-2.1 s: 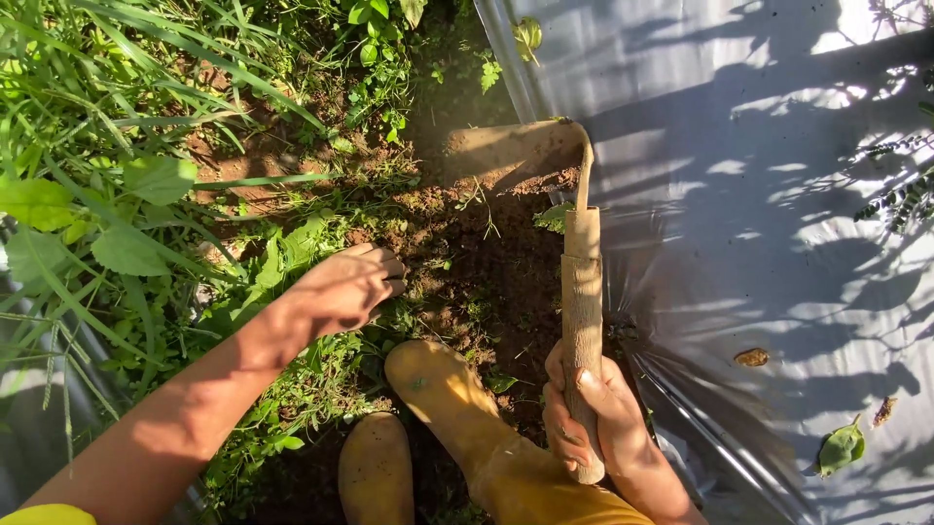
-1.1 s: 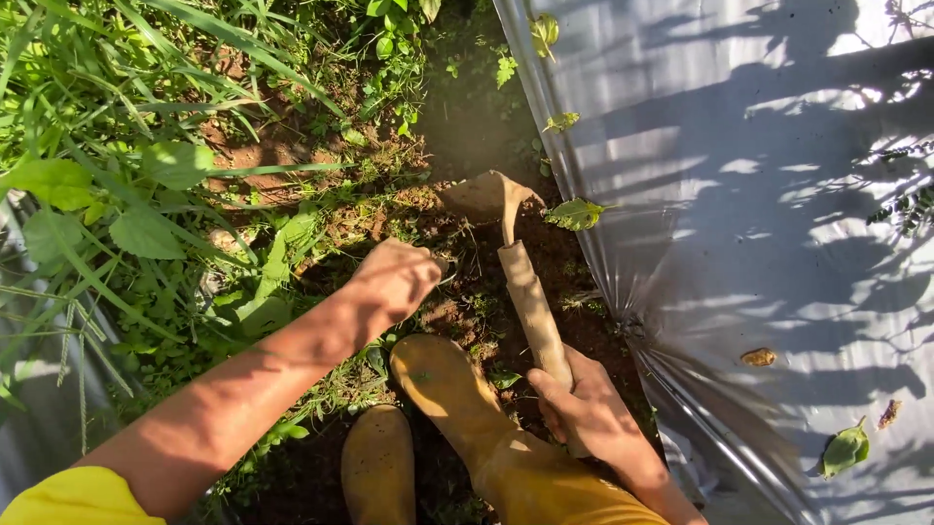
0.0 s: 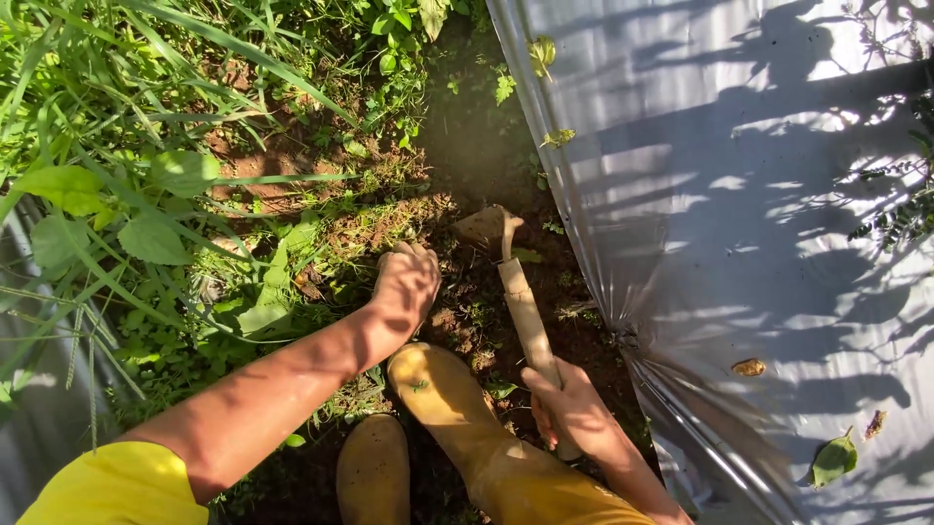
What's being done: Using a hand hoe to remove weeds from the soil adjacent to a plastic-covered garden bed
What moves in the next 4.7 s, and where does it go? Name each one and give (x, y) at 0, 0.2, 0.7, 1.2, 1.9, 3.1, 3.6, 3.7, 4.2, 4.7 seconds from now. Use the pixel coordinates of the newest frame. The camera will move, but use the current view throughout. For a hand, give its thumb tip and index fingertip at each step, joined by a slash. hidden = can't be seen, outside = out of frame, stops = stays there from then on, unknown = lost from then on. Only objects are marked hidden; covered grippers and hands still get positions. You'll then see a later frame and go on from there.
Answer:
hand hoe with wooden handle: (518, 292) (541, 262) (544, 257) (539, 255) (519, 269) (533, 239) (571, 230) (585, 231) (569, 231) (493, 210)
left hand: (404, 250)/(410, 249) (421, 256)/(419, 255) (417, 268)/(406, 252) (409, 312)/(401, 284) (412, 290)/(404, 263) (395, 276)/(386, 275) (427, 247)/(455, 230) (459, 270)/(475, 234) (428, 226)/(431, 234) (372, 254)/(373, 255)
right hand: (521, 368)/(535, 395) (536, 359)/(546, 388) (534, 355)/(537, 370) (534, 351)/(543, 373) (531, 341)/(541, 375) (530, 335)/(537, 358) (561, 330)/(550, 348) (571, 328)/(556, 343) (557, 328)/(550, 341) (503, 281)/(485, 296)

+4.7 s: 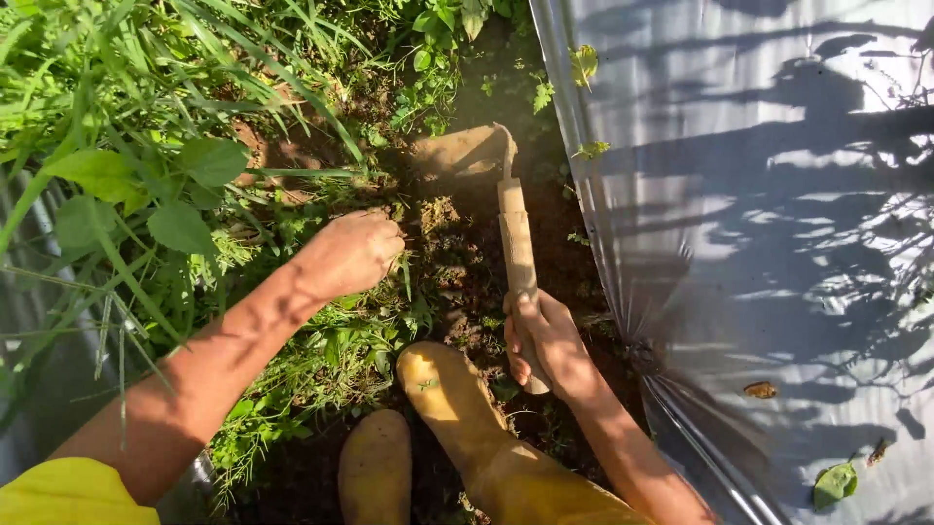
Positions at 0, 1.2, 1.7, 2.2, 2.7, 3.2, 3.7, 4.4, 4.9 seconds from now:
hand hoe with wooden handle: (515, 226) (490, 291) (467, 272) (446, 256) (500, 171) (505, 166) (464, 201) (497, 188) (480, 216)
left hand: (387, 260)/(388, 260) (254, 410)/(325, 325) (238, 281)/(280, 286) (305, 312)/(312, 315) (306, 320)/(306, 321) (286, 289)/(277, 283) (312, 311)/(301, 325) (318, 318)/(314, 311) (303, 317)/(323, 296)
right hand: (522, 298)/(501, 311) (500, 346)/(502, 384) (487, 324)/(479, 347) (467, 305)/(464, 336) (492, 251)/(480, 281) (495, 239)/(483, 274) (480, 266)/(474, 294) (499, 261)/(493, 295) (481, 298)/(481, 320)

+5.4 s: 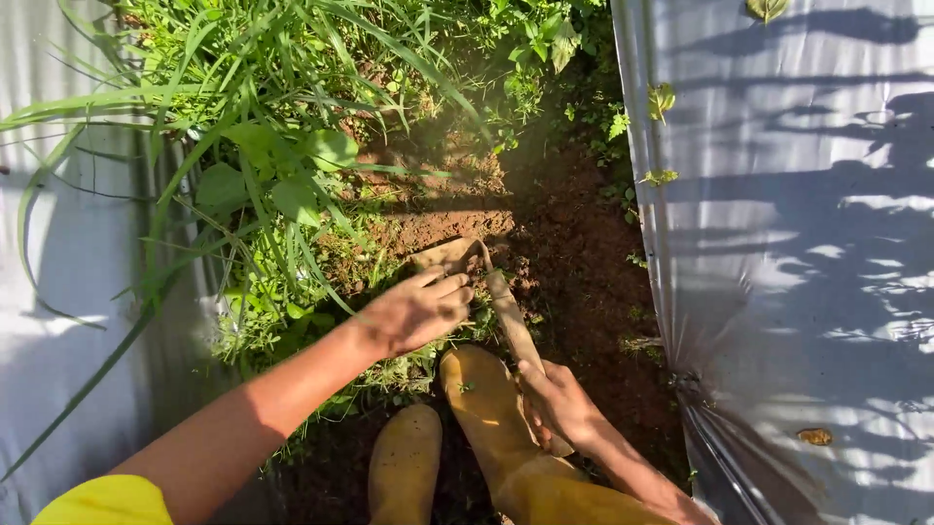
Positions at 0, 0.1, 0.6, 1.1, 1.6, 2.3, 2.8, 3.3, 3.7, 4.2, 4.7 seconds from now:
hand hoe with wooden handle: (505, 306) (506, 307) (524, 246) (538, 259) (565, 228) (526, 288) (532, 277) (550, 263) (542, 289) (567, 275) (578, 274)
left hand: (445, 280)/(465, 255) (448, 305)/(462, 256) (430, 317)/(433, 323) (390, 356)/(396, 367) (393, 359)/(388, 368) (398, 343)/(397, 358) (376, 359)/(388, 356) (380, 346)/(380, 343) (391, 348)/(386, 355) (404, 344)/(396, 351) (382, 360)/(383, 362)
right hand: (519, 362)/(527, 394) (520, 358)/(528, 392) (531, 303)/(520, 329) (554, 315)/(549, 343) (559, 293)/(546, 323) (535, 341)/(541, 375) (538, 333)/(544, 367) (553, 326)/(550, 364) (559, 353)/(564, 392) (572, 342)/(578, 374) (573, 345)/(586, 377)

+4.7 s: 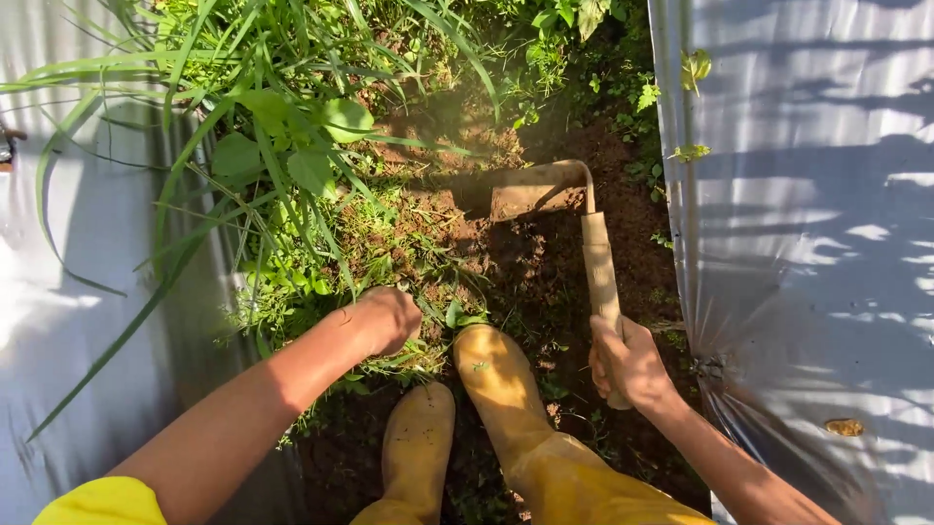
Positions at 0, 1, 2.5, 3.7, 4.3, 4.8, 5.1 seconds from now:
hand hoe with wooden handle: (598, 254) (590, 298) (592, 288) (576, 285) (580, 148) (538, 151) (518, 221)
bunch of uprooted green weeds: (412, 343) (408, 357) (410, 354) (419, 340) (409, 312) (391, 310) (389, 309)
left hand: (398, 340)/(399, 341) (394, 340)/(404, 340) (397, 358)/(383, 339) (407, 342)/(398, 336) (401, 304)/(408, 278) (375, 287)/(385, 270) (376, 281)/(388, 267)
right hand: (592, 326)/(604, 359) (591, 358)/(598, 393) (579, 361)/(588, 384) (594, 349)/(601, 373) (561, 230)/(557, 248) (521, 234)/(516, 257) (529, 289)/(533, 308)

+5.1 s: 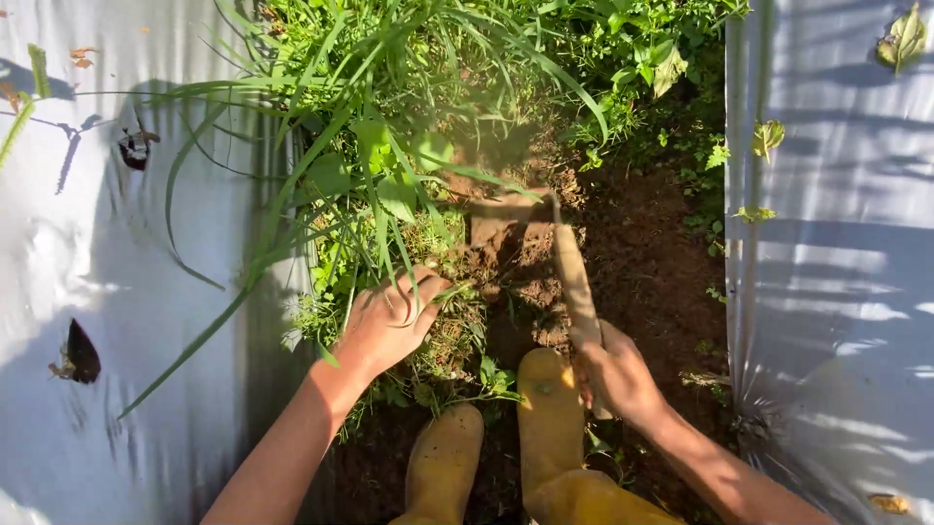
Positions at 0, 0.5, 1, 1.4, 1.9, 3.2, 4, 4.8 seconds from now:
hand hoe with wooden handle: (571, 262) (586, 271) (589, 267) (566, 257) (481, 331) (468, 215) (461, 236) (483, 308)
bunch of uprooted green weeds: (442, 332) (439, 336) (439, 339) (434, 338) (420, 357) (439, 374) stops
left hand: (434, 305)/(445, 293) (426, 311)/(433, 287) (424, 305)/(435, 282) (417, 309)/(427, 280) (426, 316)/(433, 288) (438, 362)/(440, 321) (418, 355)/(440, 330) (428, 344)/(455, 319)
right hand: (575, 330)/(576, 348) (585, 343)/(588, 362) (578, 338)/(583, 359) (560, 320)/(565, 341) (495, 397)/(500, 404) (490, 292)/(491, 296) (496, 312)/(497, 306) (521, 394)/(523, 393)

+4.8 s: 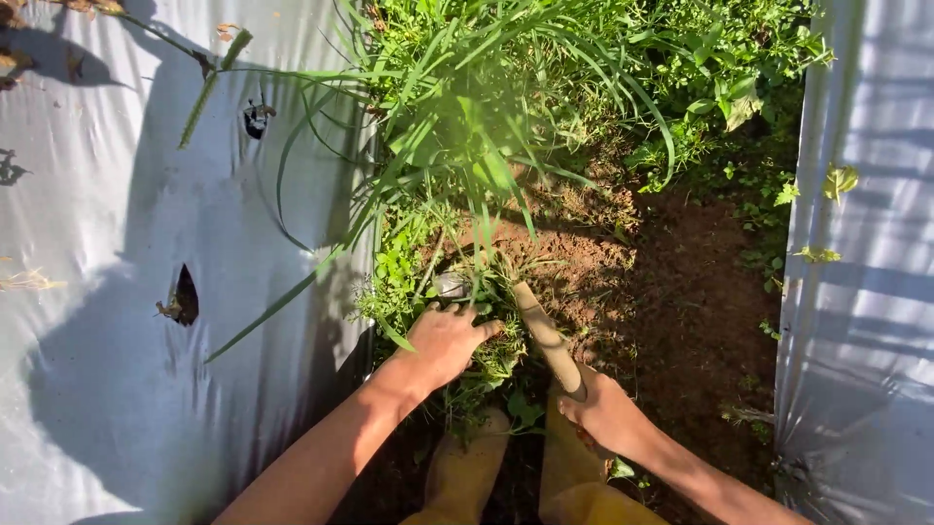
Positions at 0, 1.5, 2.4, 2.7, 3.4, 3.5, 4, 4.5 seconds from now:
hand hoe with wooden handle: (533, 312) (582, 248) (606, 259) (572, 318) (585, 256) (562, 278) (533, 305) (546, 283)
bunch of uprooted green weeds: (479, 372) (501, 407) (481, 444) (480, 440) (480, 424) stops
left hand: (475, 341)/(502, 320) (466, 395)/(470, 395) (488, 422)/(473, 388) (508, 400)/(461, 389) (431, 315)/(443, 302) (432, 321)/(443, 310) (451, 357)/(457, 378) (458, 358)/(448, 388)
right hand: (563, 401)/(565, 400) (575, 351)/(579, 352) (593, 349)/(607, 350) (597, 412)/(604, 411) (574, 350)/(575, 348) (572, 364)/(573, 362) (562, 391)/(569, 388) (563, 382)/(572, 375)

